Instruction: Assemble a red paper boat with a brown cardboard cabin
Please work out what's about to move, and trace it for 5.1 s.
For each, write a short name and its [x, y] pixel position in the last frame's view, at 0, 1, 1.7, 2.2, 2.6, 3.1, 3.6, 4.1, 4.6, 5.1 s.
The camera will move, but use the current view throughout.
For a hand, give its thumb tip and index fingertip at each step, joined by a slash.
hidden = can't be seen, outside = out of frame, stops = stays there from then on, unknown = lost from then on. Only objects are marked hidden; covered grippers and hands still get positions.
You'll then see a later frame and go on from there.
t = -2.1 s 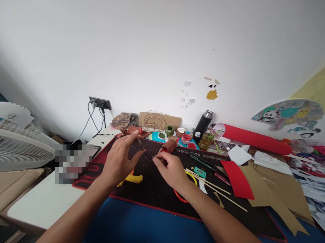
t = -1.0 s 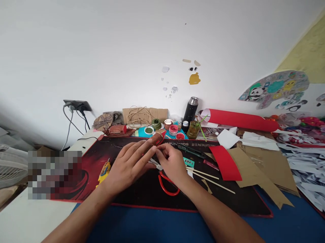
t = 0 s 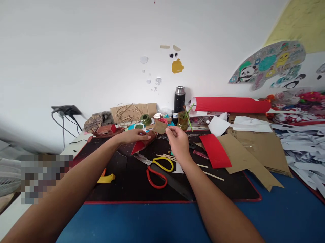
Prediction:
red paper boat with brown cabin: [145, 142] [138, 140] [140, 142] [141, 143] stops
left hand: [151, 137]/[147, 136] [137, 134]/[140, 136] [140, 135]/[143, 138] [142, 136]/[144, 139] [143, 136]/[145, 140] [143, 137]/[147, 138] stops

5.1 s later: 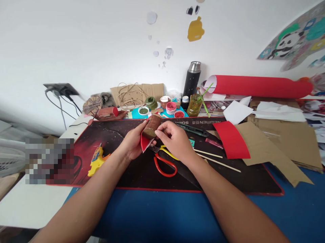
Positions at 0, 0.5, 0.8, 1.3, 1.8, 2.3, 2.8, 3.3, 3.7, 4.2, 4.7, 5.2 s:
red paper boat with brown cabin: [151, 128] [140, 117] [141, 114] [143, 114] [144, 115] [144, 115] [146, 117] stops
small brown cardboard piece: [150, 133] [149, 126] [151, 126] [153, 126] [154, 128] [154, 127] [156, 126] stops
left hand: [148, 121]/[156, 123] [143, 114]/[142, 111] [143, 118]/[140, 111] [142, 119]/[143, 112] [143, 120]/[144, 113] [142, 119]/[144, 113] [144, 120]/[145, 113] [146, 121]/[147, 114] stops
right hand: [156, 131]/[158, 133] [161, 124]/[161, 127] [154, 129]/[155, 129] [155, 128]/[157, 124] [155, 128]/[156, 124] [155, 128]/[156, 124] [154, 130]/[158, 129] [154, 130]/[159, 130] stops

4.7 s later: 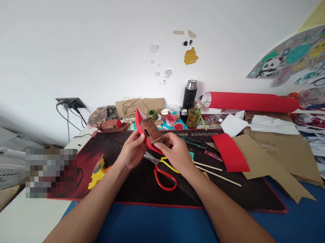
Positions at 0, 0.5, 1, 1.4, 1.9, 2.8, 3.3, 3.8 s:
red paper boat with brown cabin: [148, 131] [149, 131] [148, 131] [149, 132] [151, 134] [149, 138] [152, 142] [152, 143]
small brown cardboard piece: [157, 139] [157, 139] [157, 139] [158, 141] [159, 142] [148, 145] [149, 149] [149, 150]
left hand: [147, 134]/[148, 128] [148, 134]/[149, 127] [148, 134]/[150, 128] [148, 135]/[150, 129] [150, 135]/[150, 129] [147, 131]/[149, 130] [151, 134]/[152, 132] [153, 135]/[154, 133]
right hand: [154, 142]/[159, 143] [154, 143]/[159, 143] [155, 143]/[159, 144] [154, 144]/[161, 144] [155, 144]/[161, 144] [163, 135]/[163, 132] stops

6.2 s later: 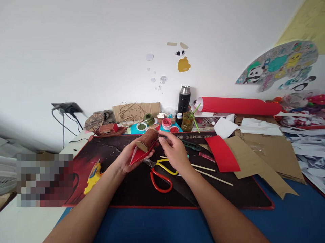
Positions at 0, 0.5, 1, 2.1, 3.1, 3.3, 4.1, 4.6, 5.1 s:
red paper boat with brown cabin: [146, 143] [146, 139] [147, 139] [147, 138] [146, 138] [146, 139] [148, 138] [148, 138] [135, 130]
small brown cardboard piece: [142, 146] [146, 143] [148, 144] hidden hidden hidden hidden hidden hidden
left hand: [143, 138]/[151, 137] [141, 135]/[150, 133] [144, 136]/[148, 133] [145, 137]/[146, 132] [145, 137]/[145, 131] [145, 138]/[145, 133] [148, 139]/[146, 130] [148, 139]/[147, 130] [133, 131]/[133, 130]
right hand: [159, 137]/[156, 133] [159, 137]/[156, 136] [154, 142]/[153, 139] [157, 139]/[156, 137] unknown

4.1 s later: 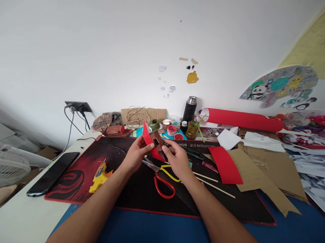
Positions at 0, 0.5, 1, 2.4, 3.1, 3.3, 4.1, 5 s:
red paper boat with brown cabin: [155, 142] [155, 142] [144, 134] [150, 141] [147, 139] [148, 140] [153, 139] [152, 141]
left hand: [156, 144]/[154, 135] [156, 144]/[154, 135] [142, 135]/[141, 134] [146, 136]/[148, 134] [143, 134]/[143, 133] [146, 136]/[145, 133] [157, 144]/[152, 134] [158, 148]/[150, 136]
right hand: [163, 146]/[161, 141] [163, 146]/[161, 141] [169, 139]/[165, 138] [163, 147]/[162, 140] [167, 143]/[166, 137] stops

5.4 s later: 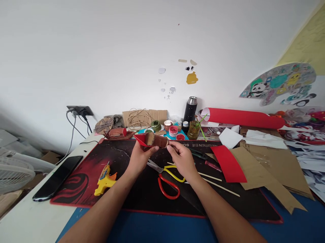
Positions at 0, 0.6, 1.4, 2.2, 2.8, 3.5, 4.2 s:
red paper boat with brown cabin: [154, 141] [143, 135] [151, 140] [161, 140] [162, 141] [158, 144] [146, 147]
left hand: [160, 146]/[152, 137] [143, 135]/[142, 134] [152, 139]/[151, 138] [149, 138]/[150, 137] [150, 139]/[151, 137] [155, 147]/[155, 133] [144, 152]/[141, 147]
right hand: [168, 145]/[164, 143] [165, 147]/[169, 158] [165, 146]/[165, 144] [174, 139]/[176, 147] [175, 139]/[177, 147] [171, 141]/[173, 148] [174, 139]/[170, 142]

